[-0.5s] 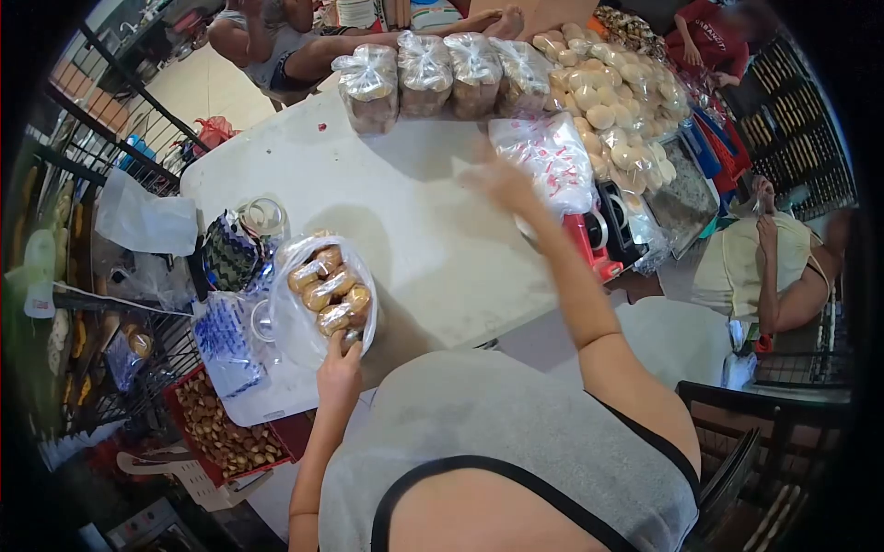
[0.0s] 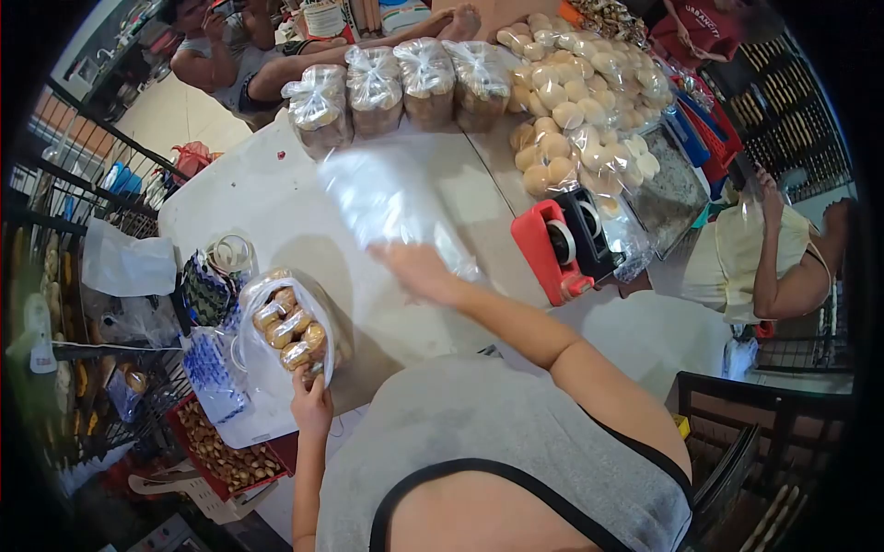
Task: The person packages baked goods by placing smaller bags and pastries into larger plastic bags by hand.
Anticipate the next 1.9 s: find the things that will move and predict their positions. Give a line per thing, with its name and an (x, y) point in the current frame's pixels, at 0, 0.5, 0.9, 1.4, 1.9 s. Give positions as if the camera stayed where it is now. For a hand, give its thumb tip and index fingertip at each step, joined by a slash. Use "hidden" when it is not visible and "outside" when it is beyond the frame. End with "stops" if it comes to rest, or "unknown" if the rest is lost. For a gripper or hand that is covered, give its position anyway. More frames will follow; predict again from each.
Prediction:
stack of clear plastic bags: (395, 214) (406, 261) stops
small clear bag of pale round buns: (543, 155) (543, 142) (577, 132) (609, 131) (609, 131)
right hand: (401, 262)/(378, 242) (523, 168)/(518, 148) (563, 147)/(561, 136) (563, 127)/(560, 121) (533, 84)/(532, 90)

